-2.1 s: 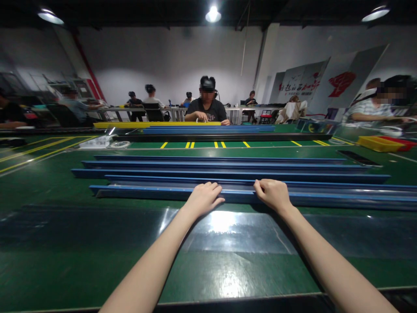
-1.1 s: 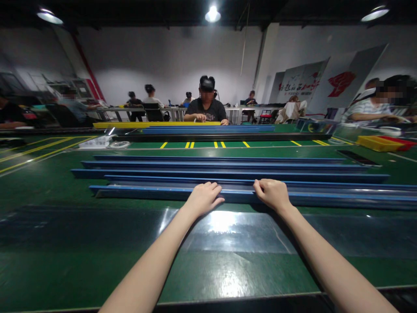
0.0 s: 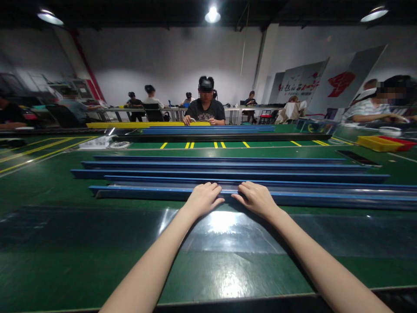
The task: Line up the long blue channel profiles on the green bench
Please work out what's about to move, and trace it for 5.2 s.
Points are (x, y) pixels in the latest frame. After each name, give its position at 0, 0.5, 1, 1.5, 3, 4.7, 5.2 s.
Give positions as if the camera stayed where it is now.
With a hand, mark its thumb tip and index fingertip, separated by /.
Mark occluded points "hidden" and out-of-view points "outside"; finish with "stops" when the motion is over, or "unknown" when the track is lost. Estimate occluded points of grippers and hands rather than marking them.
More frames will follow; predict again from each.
long blue channel profile: (259, 193) (260, 194) (269, 192) (270, 193) (259, 194) (244, 193) (241, 197)
left hand: (224, 200)/(219, 194) (224, 201)/(219, 193) (223, 196)/(212, 191) (222, 196)/(212, 192) (212, 202)/(203, 194) (179, 199)/(181, 190) (186, 206)/(186, 196)
right hand: (233, 195)/(241, 195) (238, 193)/(246, 196) (251, 192)/(260, 198) (236, 196)/(243, 194) (240, 198)/(241, 195) (198, 198)/(197, 197) (206, 201)/(207, 200)

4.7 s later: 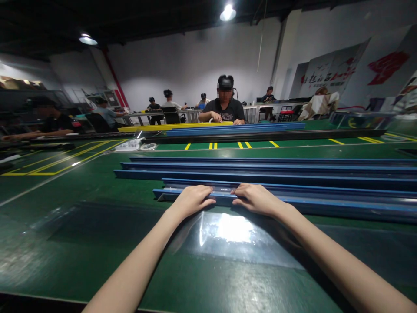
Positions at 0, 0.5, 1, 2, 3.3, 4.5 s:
long blue channel profile: (290, 199) (289, 204) (287, 204) (280, 201) (272, 202) (261, 201)
left hand: (214, 201)/(214, 192) (222, 210)/(220, 199) (217, 208)/(215, 200) (200, 204)/(191, 201) (196, 202)/(185, 200) (189, 203)/(179, 201)
right hand: (235, 202)/(232, 200) (246, 206)/(244, 205) (249, 207)/(243, 202) unknown

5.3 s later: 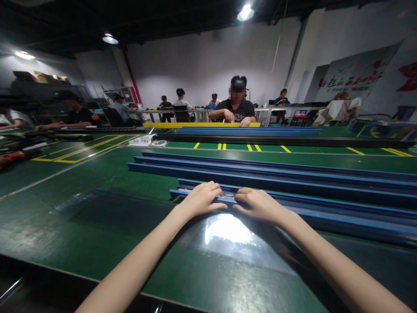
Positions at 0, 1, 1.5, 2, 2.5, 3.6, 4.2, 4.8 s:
long blue channel profile: (296, 209) (306, 205) (297, 206) (287, 203) (288, 203) (272, 200) (273, 196) (274, 190)
left hand: (226, 206)/(222, 196) (236, 188)/(234, 185) (226, 188)/(223, 182) (242, 186)/(238, 187) (229, 184)/(228, 183) (239, 185)/(236, 180) (240, 182)/(237, 178) (237, 176)/(233, 175)
right hand: (235, 205)/(239, 207) (277, 194)/(277, 192) (293, 195)/(292, 196) (256, 190)/(260, 192) (308, 192)/(308, 197) (292, 188)/(290, 187) (289, 186)/(290, 186) (283, 180)/(285, 182)

